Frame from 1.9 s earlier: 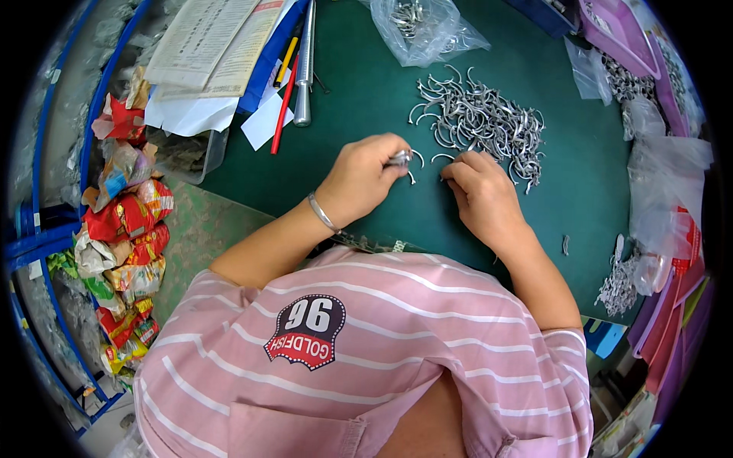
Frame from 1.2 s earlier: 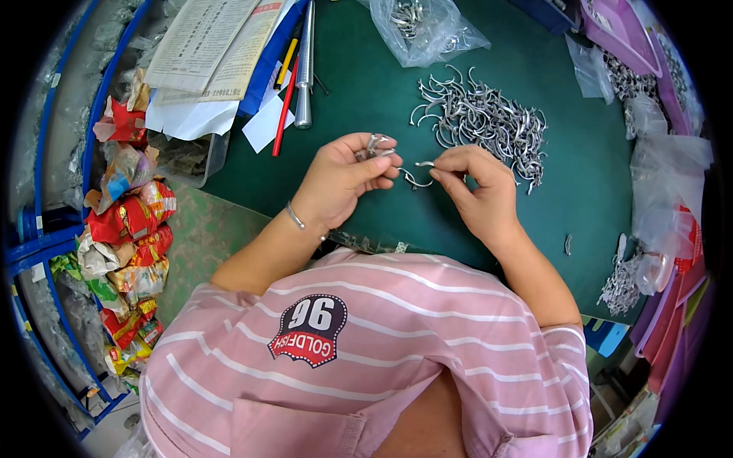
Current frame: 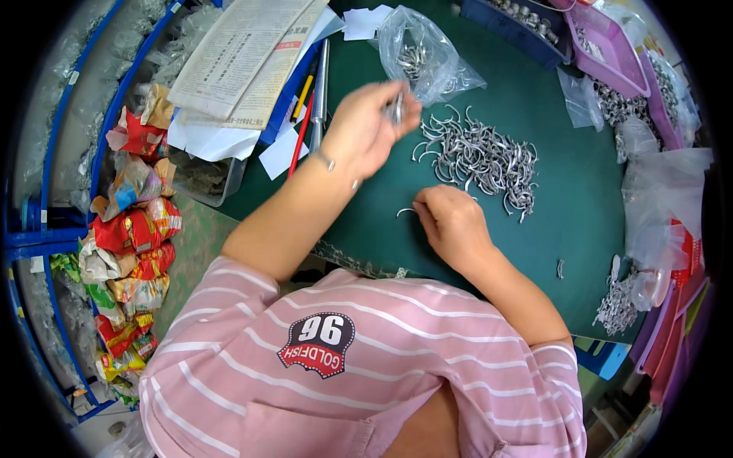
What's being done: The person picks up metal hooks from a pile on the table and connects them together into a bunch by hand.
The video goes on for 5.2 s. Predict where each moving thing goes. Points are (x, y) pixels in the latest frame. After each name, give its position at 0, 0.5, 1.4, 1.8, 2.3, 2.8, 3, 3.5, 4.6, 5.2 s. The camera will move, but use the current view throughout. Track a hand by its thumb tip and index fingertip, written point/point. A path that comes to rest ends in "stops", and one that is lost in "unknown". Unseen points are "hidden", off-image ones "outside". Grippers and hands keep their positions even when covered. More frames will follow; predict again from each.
bunch of metal hooks: hidden hidden (423, 220) (419, 202) (412, 194) (423, 198) (431, 217) (412, 205) (412, 192) (424, 199)
curved metal hook: hidden hidden hidden hidden (450, 213) (442, 219) (437, 228) hidden hidden hidden
left hand: (393, 83)/(407, 86) (435, 155)/(432, 157) (422, 219)/(423, 217) (419, 211)/(419, 208) (413, 202)/(418, 196) (428, 207)/(431, 206) (431, 221)/(431, 223) (419, 212)/(418, 211) (417, 200)/(417, 191) (440, 214)/(439, 192)
right hand: (421, 208)/(428, 210) (440, 218)/(443, 211) (439, 221)/(436, 216) (445, 199)/(445, 190) (467, 200)/(462, 191) (460, 208)/(454, 206) (445, 209)/(441, 208) (432, 210)/(429, 202) (478, 221)/(474, 210) (467, 220)/(480, 210)

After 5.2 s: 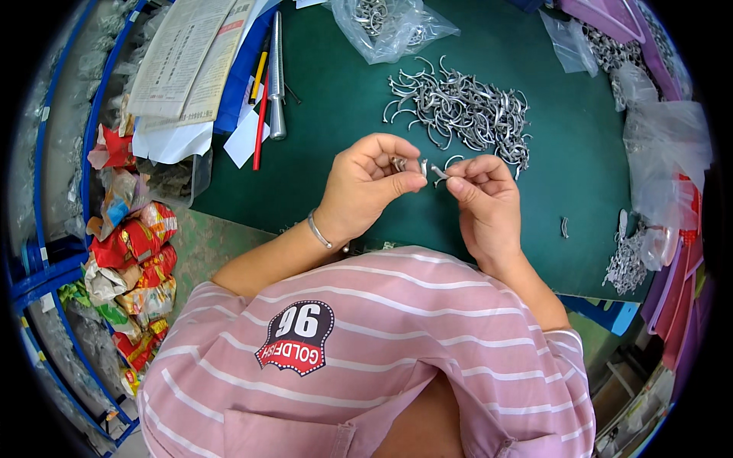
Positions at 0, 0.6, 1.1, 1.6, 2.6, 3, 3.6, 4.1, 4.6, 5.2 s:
bunch of metal hooks: (400, 165) (363, 32) hidden hidden hidden hidden hidden hidden hidden hidden
curved metal hook: hidden hidden hidden (569, 216) (542, 206) (565, 228) stops
left hand: (420, 180)/(417, 155) (382, 40)/(378, 32) (448, 155)/(451, 147) (430, 180)/(441, 171) (436, 191)/(451, 177) (443, 178)/(448, 167) (460, 175)/(473, 161) (446, 175)/(445, 162) (451, 164)/(456, 170) (443, 170)/(453, 167)
right hand: (452, 183)/(466, 170) (484, 171)/(485, 161) (457, 184)/(463, 180) (578, 225)/(577, 219) (554, 207)/(556, 203) (512, 234)/(511, 228) (506, 198)/(505, 184) (515, 172)/(515, 165) (474, 191)/(482, 185) (498, 158)/(500, 154)

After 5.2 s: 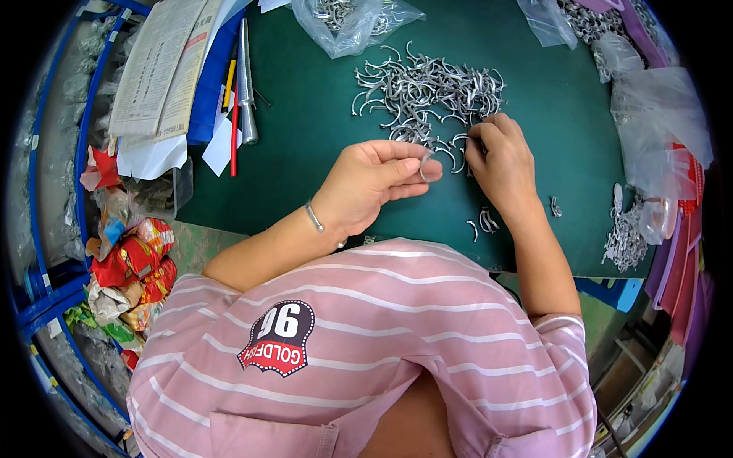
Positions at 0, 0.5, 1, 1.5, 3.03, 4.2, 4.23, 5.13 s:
bunch of metal hooks: (425, 166) (423, 171) (428, 153) (418, 155) (429, 185) (415, 186) (416, 182) (412, 193)
left hand: (416, 157)/(428, 153) (427, 158)/(432, 154) (428, 162)/(421, 139) (423, 154)/(416, 135) (436, 178)/(437, 165) (433, 170)/(441, 171) stops
right hand: (477, 139)/(479, 136) (464, 168)/(471, 163) (438, 180)/(443, 169) (464, 170)/(465, 163) (453, 178)/(454, 164) (455, 182)/(459, 180) (455, 182)/(459, 180) (489, 169)/(489, 160)

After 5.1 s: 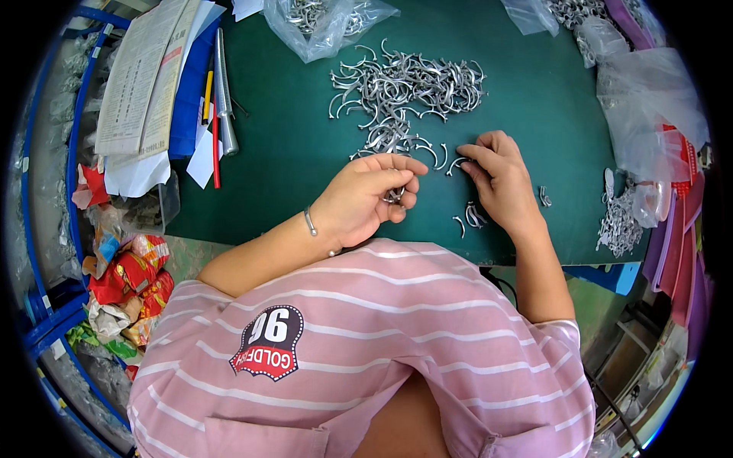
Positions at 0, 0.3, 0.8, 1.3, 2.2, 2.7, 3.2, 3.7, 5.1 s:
bunch of metal hooks: (394, 194) (394, 187) (390, 195) (383, 200) (385, 183) (362, 168) (364, 165) (367, 147) hidden
curved metal hook: (456, 164) (464, 155) (460, 165) (441, 180) hidden hidden hidden hidden hidden
left hand: (411, 173)/(422, 173) (419, 173)/(425, 177) (413, 176)/(419, 180) (405, 173)/(413, 181) (399, 167)/(397, 170) (383, 154)/(385, 157) (383, 154)/(386, 149) (379, 128)/(382, 127) (379, 149)/(375, 145)
right hand: (472, 163)/(472, 154) (476, 163)/(477, 154) (475, 171)/(473, 162) (452, 183)/(462, 174) (454, 157)/(457, 152) (420, 148)/(414, 138) (448, 139)/(441, 142) (436, 150)/(427, 149) (445, 143)/(447, 135)

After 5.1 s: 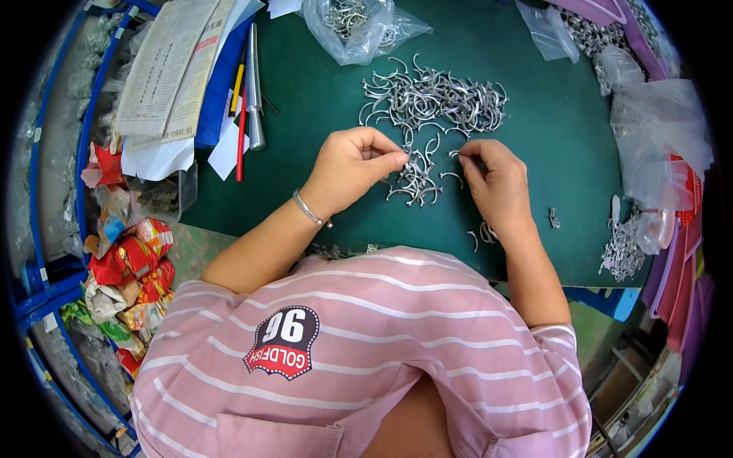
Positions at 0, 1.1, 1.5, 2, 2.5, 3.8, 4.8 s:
bunch of metal hooks: (407, 155) (404, 165) (421, 164) (402, 167) (418, 183) (408, 208) (369, 203)
left hand: (405, 159)/(401, 155) (407, 157)/(415, 140) (420, 173)/(423, 144) (399, 152)/(412, 147) (423, 175)/(433, 168) (413, 206)/(418, 209) (383, 184)/(383, 192)
right hand: (466, 159)/(469, 152) (449, 175)/(453, 167) (438, 186)/(441, 181) (477, 172)/(477, 164) (443, 196)/(453, 190) (424, 224)/(429, 220) (435, 188)/(434, 182)

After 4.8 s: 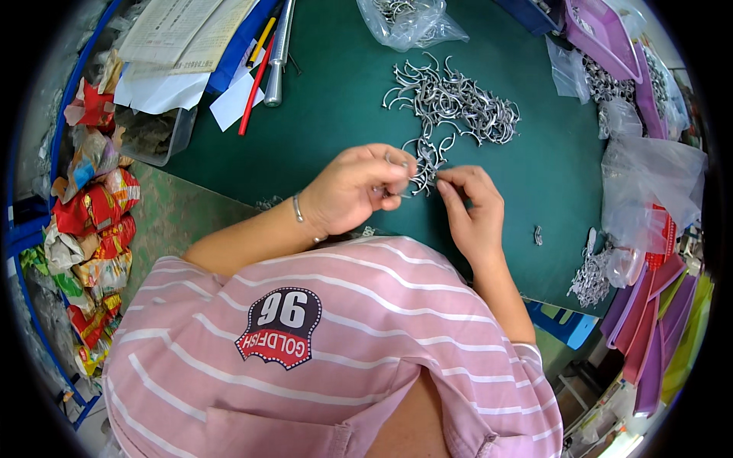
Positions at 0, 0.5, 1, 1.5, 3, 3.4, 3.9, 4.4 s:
bunch of metal hooks: (384, 183) (366, 173) (395, 179) (389, 174) (399, 168) (408, 190) (391, 181) (396, 186)
left hand: (402, 167)/(400, 176) (380, 148)/(383, 169) (424, 178)/(425, 182) (419, 165)/(420, 169) (406, 140)/(416, 148) (430, 183)/(431, 193) (411, 154)/(414, 160) (420, 163)/(418, 171)
right hand: (442, 184)/(443, 178) (452, 180)/(454, 177) (452, 184)/(446, 177) (460, 168)/(462, 163) (467, 181)/(469, 175) (447, 198)/(451, 195) (449, 162)/(451, 157) (456, 168)/(458, 161)

